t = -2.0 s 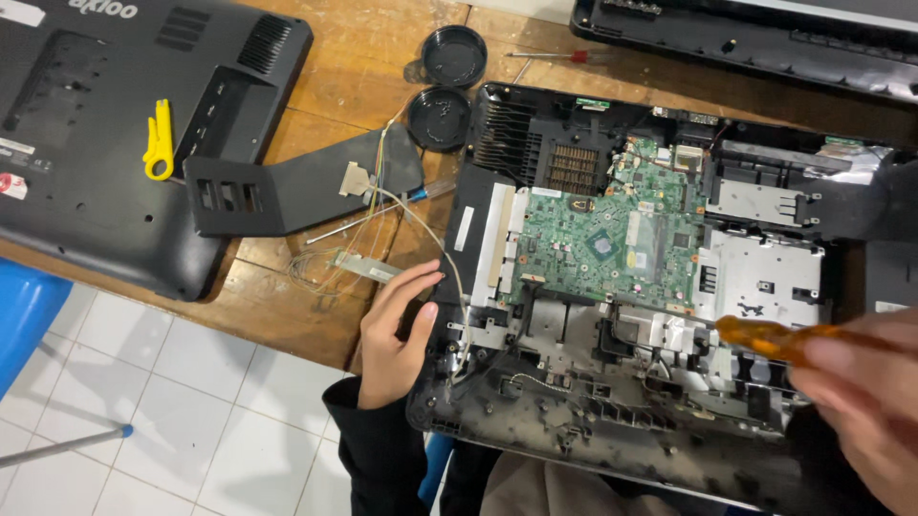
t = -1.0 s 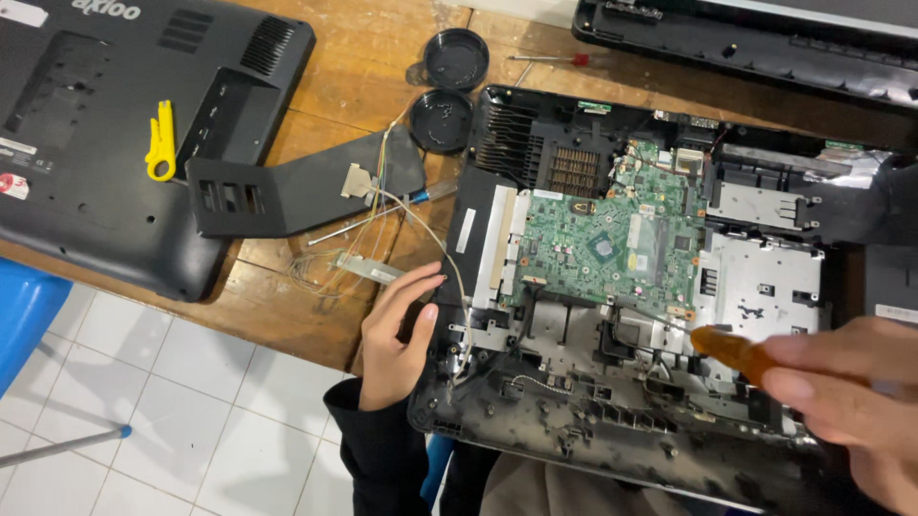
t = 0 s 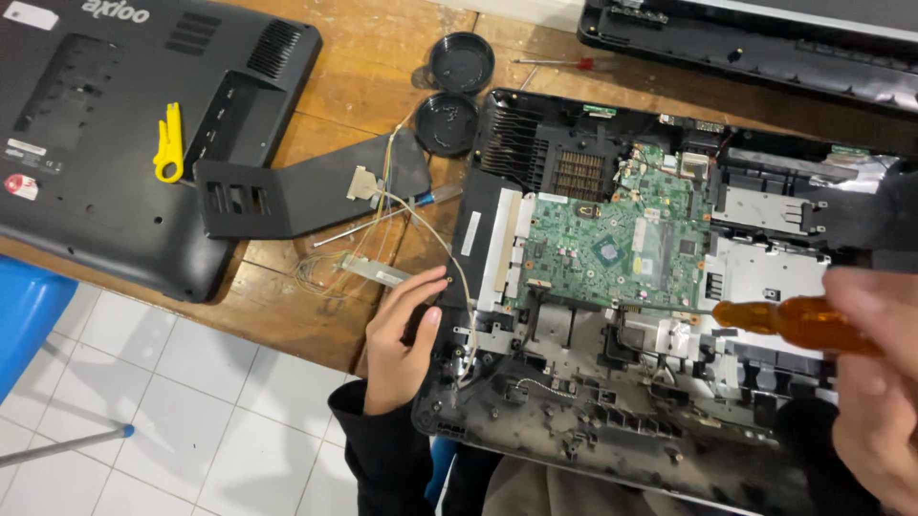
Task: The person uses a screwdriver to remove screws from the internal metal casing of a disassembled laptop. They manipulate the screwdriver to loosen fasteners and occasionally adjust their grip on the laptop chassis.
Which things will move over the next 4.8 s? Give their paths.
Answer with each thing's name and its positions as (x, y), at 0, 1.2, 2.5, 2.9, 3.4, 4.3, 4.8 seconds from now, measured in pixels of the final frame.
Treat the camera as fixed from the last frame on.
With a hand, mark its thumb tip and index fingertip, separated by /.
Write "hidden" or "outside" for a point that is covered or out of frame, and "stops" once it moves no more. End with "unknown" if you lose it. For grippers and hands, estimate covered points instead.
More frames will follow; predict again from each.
orange-handled screwdriver: (746, 317) (722, 332) (727, 334) (743, 322) (727, 332) (740, 323) (737, 321)
right hand: (877, 372)/(834, 291) (787, 371)/(741, 349) (790, 389)/(787, 347) (863, 383)/(832, 305) (791, 390)/(779, 327) (847, 376)/(827, 306) (846, 370)/(827, 319)

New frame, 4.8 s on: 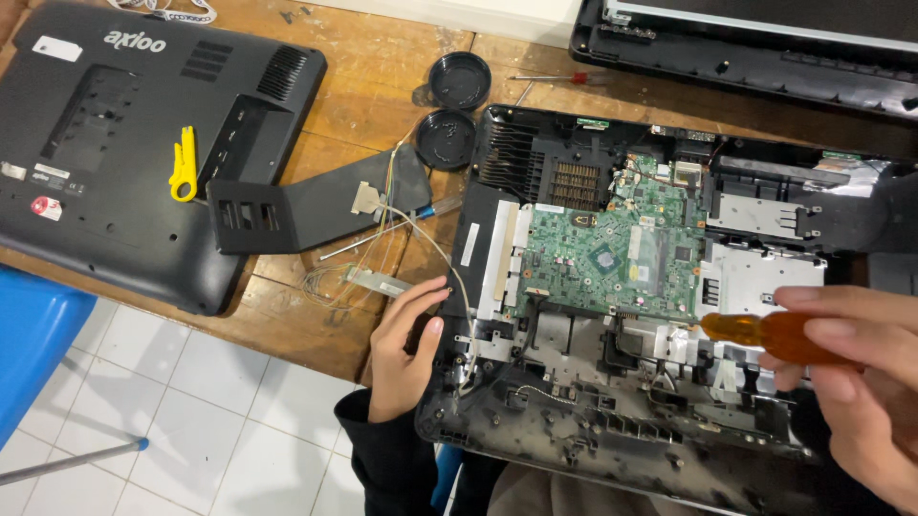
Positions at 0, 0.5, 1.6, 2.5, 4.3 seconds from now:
orange-handled screwdriver: (732, 328) (730, 324) (723, 332) (736, 322) outside
right hand: (839, 376)/(818, 325) (810, 363)/(796, 295) (811, 337)/(768, 318) (802, 369)/(842, 287) outside

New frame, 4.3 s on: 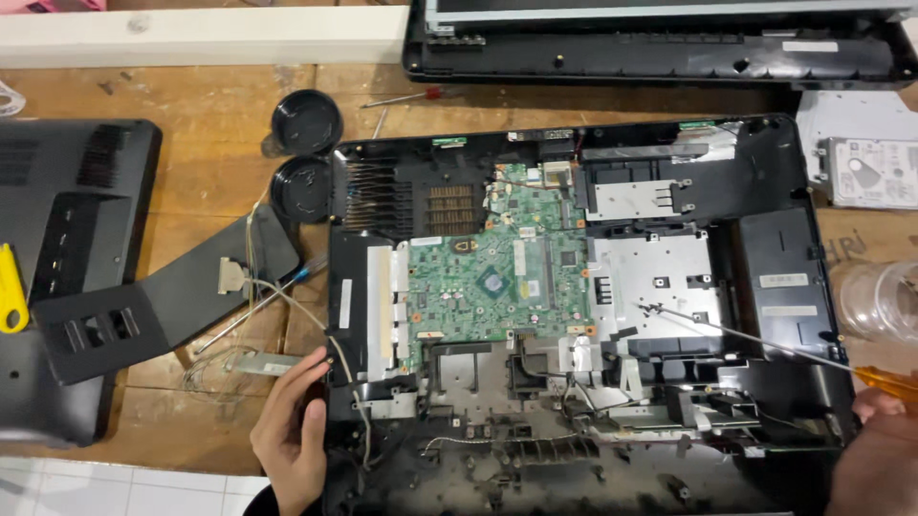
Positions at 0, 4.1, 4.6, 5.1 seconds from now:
orange-handled screwdriver: (855, 373) hidden hidden (619, 331)

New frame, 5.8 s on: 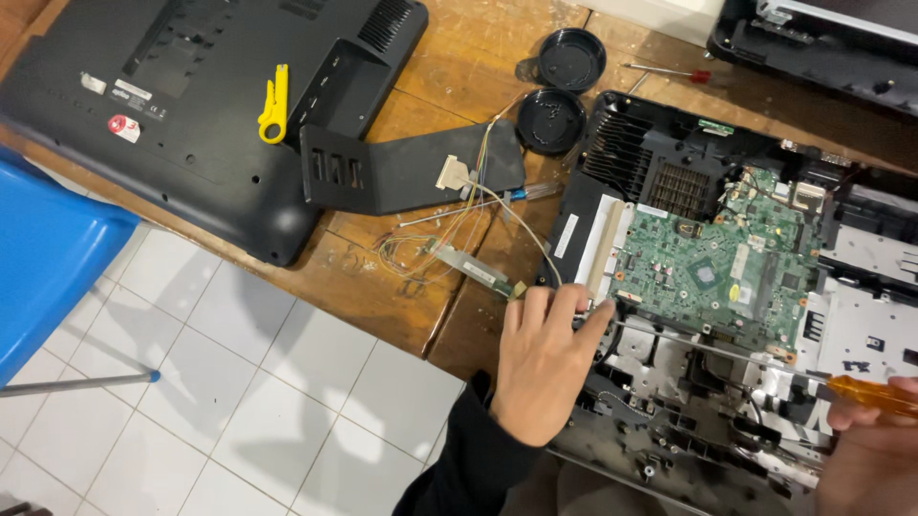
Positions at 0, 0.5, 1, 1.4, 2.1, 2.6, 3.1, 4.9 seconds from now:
orange-handled screwdriver: (838, 386) (842, 389) (846, 397) (846, 417) (848, 423) (846, 423) (846, 398) (807, 390)
left hand: (573, 318)/(604, 300) (608, 321)/(608, 316) (607, 327)/(604, 326) (597, 316)/(593, 339) (601, 310)/(597, 329) (612, 324)/(604, 321) (589, 323)/(590, 309) (480, 298)/(492, 293)
right hand: outside/(916, 386) outside/(908, 387) outside/(917, 395) outside outside outside outside (910, 492)/(865, 379)

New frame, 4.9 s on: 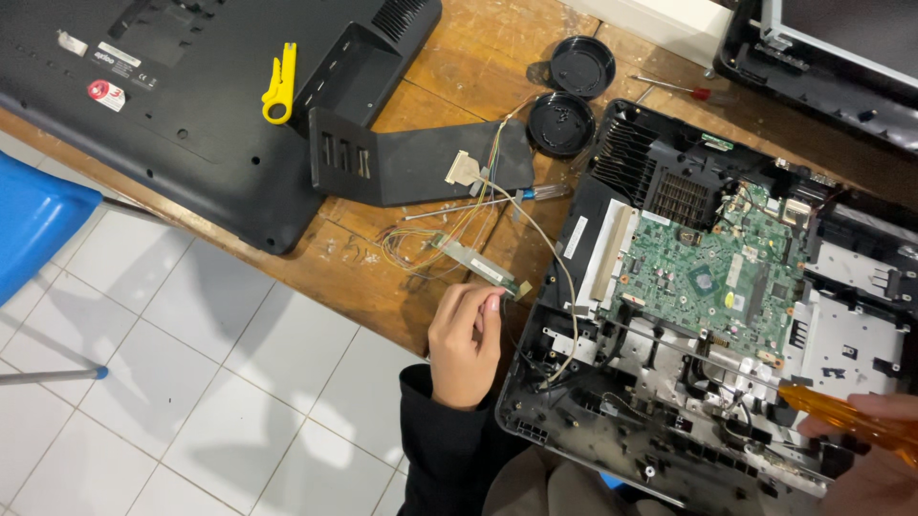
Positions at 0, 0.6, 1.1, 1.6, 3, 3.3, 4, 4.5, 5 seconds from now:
orange-handled screwdriver: (798, 397) (798, 400) (788, 413) (780, 414) (781, 407) (851, 410) stops
left hand: (492, 297)/(503, 293) (493, 298)/(504, 293) (496, 300)/(507, 296) (499, 299)/(510, 295) (501, 298)/(510, 296) (536, 314)/(535, 289) (636, 321)/(639, 295) (623, 312)/(624, 303) (620, 311)/(627, 313)
right hand: (895, 494)/(849, 388) outside/(848, 393) outside/(840, 398) (866, 500)/(886, 423) (867, 487)/(876, 413) outside/(888, 426) (901, 413)/(880, 421) outside/(904, 427) outside

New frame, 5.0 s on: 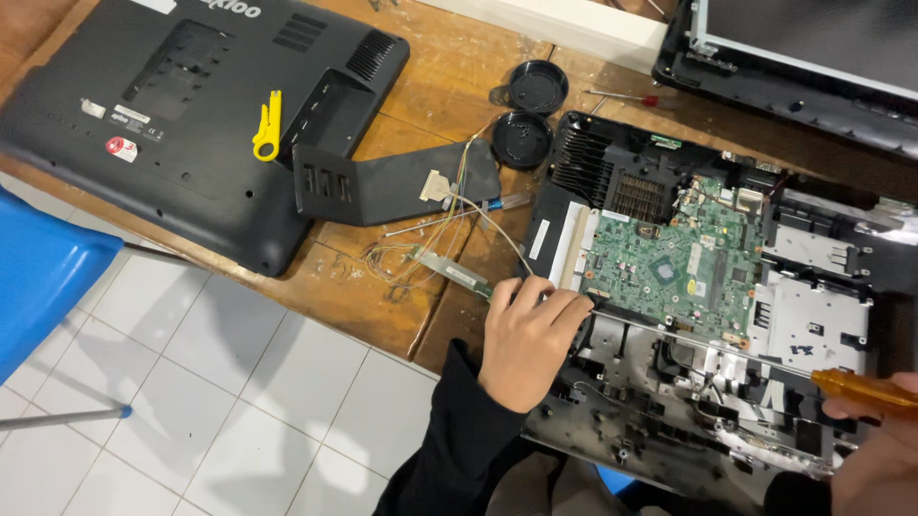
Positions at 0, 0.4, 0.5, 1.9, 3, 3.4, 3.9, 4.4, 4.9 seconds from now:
orange-handled screwdriver: (826, 381) (832, 377) (830, 379) (795, 371) (759, 342) (714, 325) (736, 317) (772, 315) (714, 308)
left hand: (579, 302)/(585, 303) (582, 304)/(586, 306) (582, 305)/(586, 309) (573, 317)/(580, 318) (547, 304)/(559, 292) (537, 310)/(555, 292) (538, 309)/(555, 293) (549, 307)/(556, 299) (542, 310)/(556, 291)
right hand: outside/(899, 371) outside/(917, 359) outside/(913, 369) outside (863, 365)/(786, 323) (803, 327)/(763, 300) (853, 319)/(791, 294) (912, 323)/(828, 290) (802, 291)/(752, 283)

